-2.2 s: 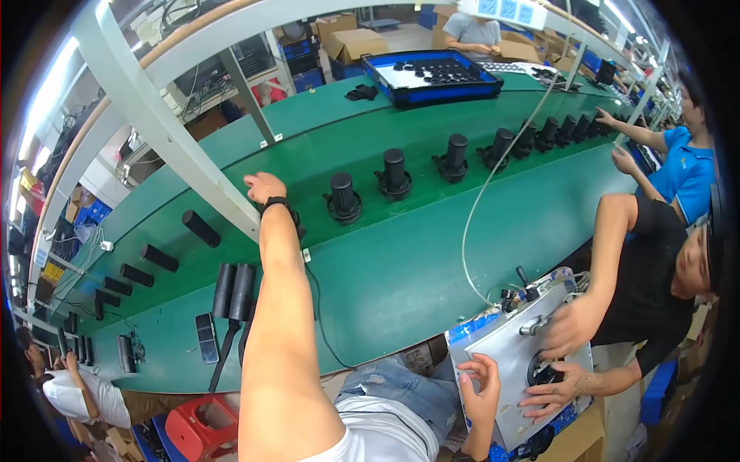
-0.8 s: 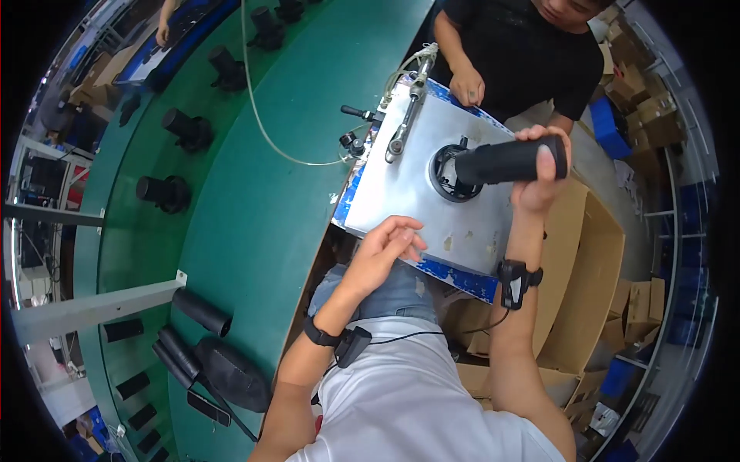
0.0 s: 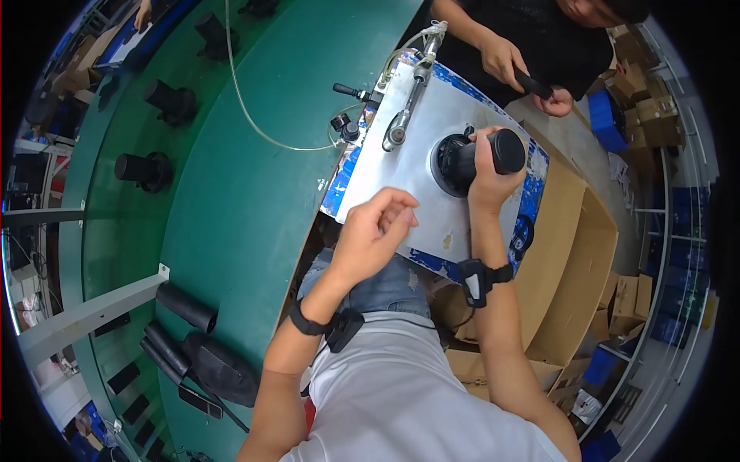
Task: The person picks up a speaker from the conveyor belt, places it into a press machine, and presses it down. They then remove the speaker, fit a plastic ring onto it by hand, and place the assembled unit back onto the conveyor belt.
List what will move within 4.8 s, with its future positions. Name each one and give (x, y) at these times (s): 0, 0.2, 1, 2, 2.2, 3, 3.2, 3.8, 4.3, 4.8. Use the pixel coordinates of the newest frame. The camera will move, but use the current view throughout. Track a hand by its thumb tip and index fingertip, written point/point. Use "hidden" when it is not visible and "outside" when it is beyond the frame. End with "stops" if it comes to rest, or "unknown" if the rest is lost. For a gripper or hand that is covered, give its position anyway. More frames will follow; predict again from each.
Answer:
black cylindrical speaker: (486, 157) (478, 154) (488, 161) (461, 166) (315, 214) (126, 209) (129, 209) (134, 184) stops
black cylindrical speaker: (111, 325) (111, 325) (111, 325) (111, 325) (111, 325) (111, 325) (111, 325) (111, 325) (111, 325) (113, 269)
left hand: (408, 216)/(413, 208) (407, 203)/(408, 196) (407, 205)/(408, 200) (360, 193)/(343, 115) (329, 229)/(289, 161) (135, 189)/(118, 202) (119, 186)/(110, 199) (127, 254)/(124, 256) (119, 260)/(114, 275) (99, 249)/(90, 257)
right hand: (465, 144)/(482, 127) (469, 145)/(481, 128) (470, 157)/(477, 135) (455, 239)/(476, 136) (317, 273)/(329, 162) outside outside (323, 379)/(306, 369) (349, 337)/(331, 328) (355, 313)/(342, 302)

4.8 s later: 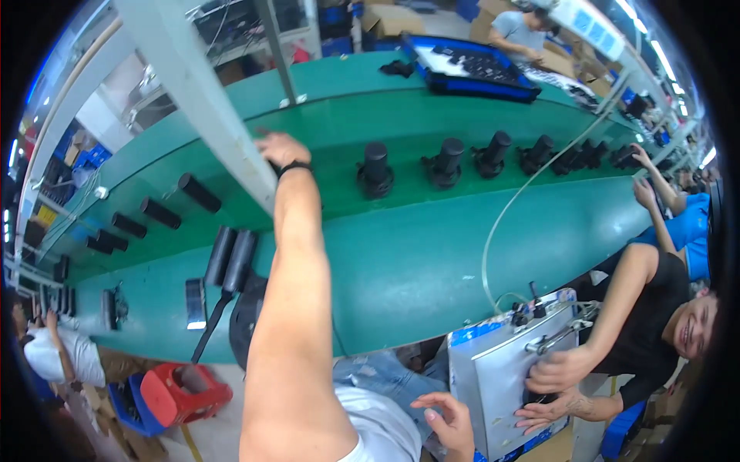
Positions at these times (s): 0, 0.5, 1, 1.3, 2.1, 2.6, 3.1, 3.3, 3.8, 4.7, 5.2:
black cylindrical speaker: (273, 165) (298, 176) (499, 437) (539, 415) (559, 393) (557, 393) (557, 394) (555, 396) (558, 393) (562, 392) (492, 280)
left hand: (286, 143)/(272, 134) (292, 150)/(287, 149) (434, 363)/(474, 369) (517, 407)/(534, 382) (494, 399)/(497, 399) (502, 393)/(506, 391) (504, 386)/(507, 384) (520, 361)/(523, 359) (535, 293)/(527, 286) (530, 368)/(543, 352) (465, 300)/(467, 257)
right hand: (425, 412)/(422, 399) (414, 404)/(412, 391) (473, 387)/(487, 350) (565, 407)/(563, 377) (566, 385)/(583, 380) (557, 382)/(572, 377) (558, 392)/(574, 377) (559, 392)/(574, 381) (561, 391)/(574, 381) (578, 380)/(591, 347) (495, 405)/(535, 367)

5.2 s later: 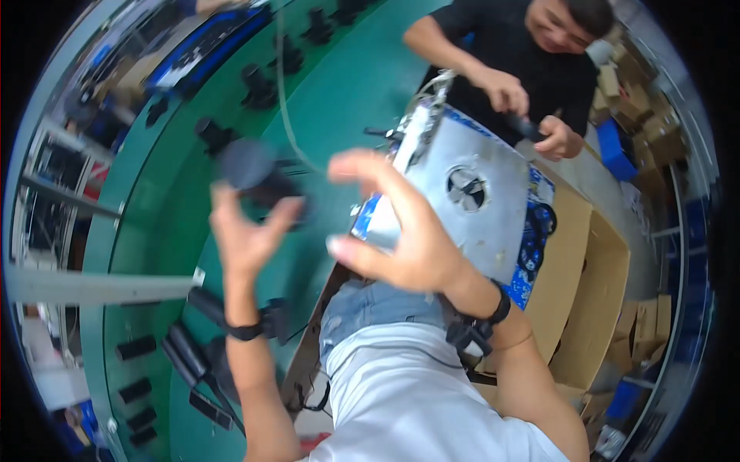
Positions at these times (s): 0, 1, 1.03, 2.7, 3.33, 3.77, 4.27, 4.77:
black cylindrical speaker: (261, 179) (174, 198) stops
black cylindrical speaker: (137, 324) (137, 324) (137, 324) (362, 279) (485, 233) (481, 180) (481, 177) (486, 184)
left hand: (283, 209)/(251, 183) (136, 233)/(127, 240) (141, 242)/(129, 246) (319, 261)/(366, 237) (429, 247)/(455, 256) (423, 254)/(430, 246) (417, 228)/(419, 217) (410, 225)/(413, 213)
right hand: (343, 268)/(342, 198) (515, 435)/(500, 446) (518, 435)/(502, 446) (410, 230)/(350, 221) (551, 216)/(509, 178) (477, 170)/(489, 150) (480, 176)/(475, 156) (477, 177)/(478, 159)

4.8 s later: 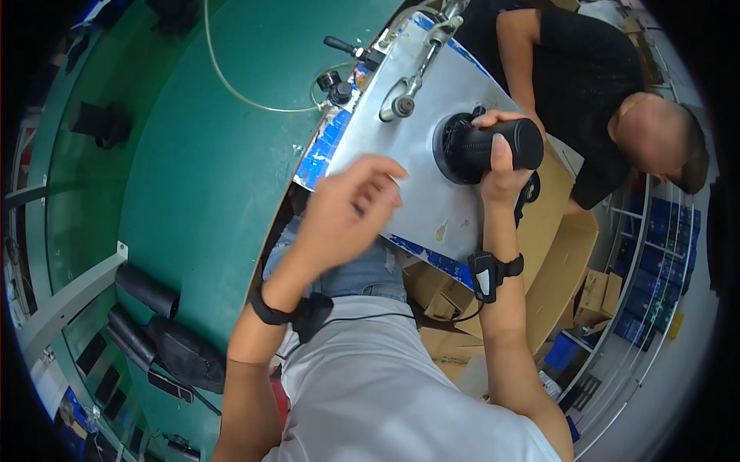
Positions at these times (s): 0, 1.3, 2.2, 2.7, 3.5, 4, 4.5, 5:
black cylindrical speaker: (499, 147) (92, 181) (55, 199) stops
black cylindrical speaker: hidden hidden hidden hidden (90, 259) (59, 291) (459, 282) (481, 260)
left hand: (392, 194)/(399, 178) (135, 160)/(112, 146) (59, 198)/(52, 208) (79, 238)/(69, 239) (63, 219)/(64, 227) (86, 239)/(68, 209) (351, 254)/(340, 186) (383, 251)/(418, 270)
right hand: (496, 141)/(501, 115) (326, 269)/(327, 173) (407, 195)/(406, 188) (400, 196)/(400, 188) (401, 194)/(400, 186) (396, 200)/(396, 191) (457, 244)/(403, 186) (557, 251)/(522, 184)

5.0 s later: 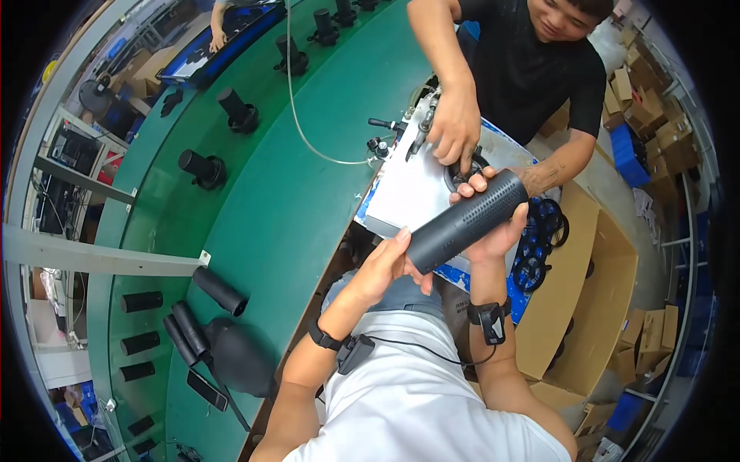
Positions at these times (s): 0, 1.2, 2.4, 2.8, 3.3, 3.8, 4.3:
black cylindrical speaker: (467, 222) (489, 240) (487, 170) (491, 166) (489, 161) (489, 164) (503, 101)
left hand: (403, 227)/(436, 255) (457, 283)/(447, 234) (438, 222)/(439, 214) (440, 223)/(441, 215) (393, 149)/(397, 142) (384, 125)/(377, 129) (366, 145)/(353, 95)
right hand: (531, 211)/(490, 172) (546, 253)/(528, 207) (473, 157)/(494, 144) (479, 153)/(492, 143) (475, 152)/(486, 141) (469, 159)/(487, 150) (439, 120)/(468, 81)

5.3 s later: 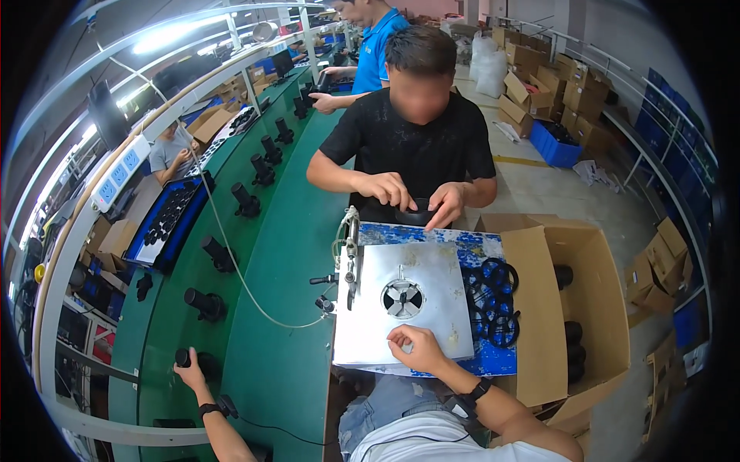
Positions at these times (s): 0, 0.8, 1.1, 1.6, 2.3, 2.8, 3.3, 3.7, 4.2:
black cylindrical speaker: (173, 424) (173, 424) (188, 427) (185, 429) (181, 432) (296, 399) (403, 343) (430, 314) (411, 275)
left hand: (188, 351)/(177, 360) (169, 406)/(154, 401) (176, 409)/(166, 409) (168, 416)/(163, 422) (190, 420)/(183, 417) (260, 423)/(253, 399) (389, 376)/(362, 347) (382, 334)/(415, 352) (381, 351)/(384, 346)
right hand: (391, 345)/(391, 339) (388, 345)/(390, 341) (387, 346)/(389, 341) (389, 343)/(391, 340) (402, 358)/(399, 354) (354, 366)/(339, 351) (473, 308)/(433, 291) (465, 301)/(448, 266) (410, 262)/(411, 243)

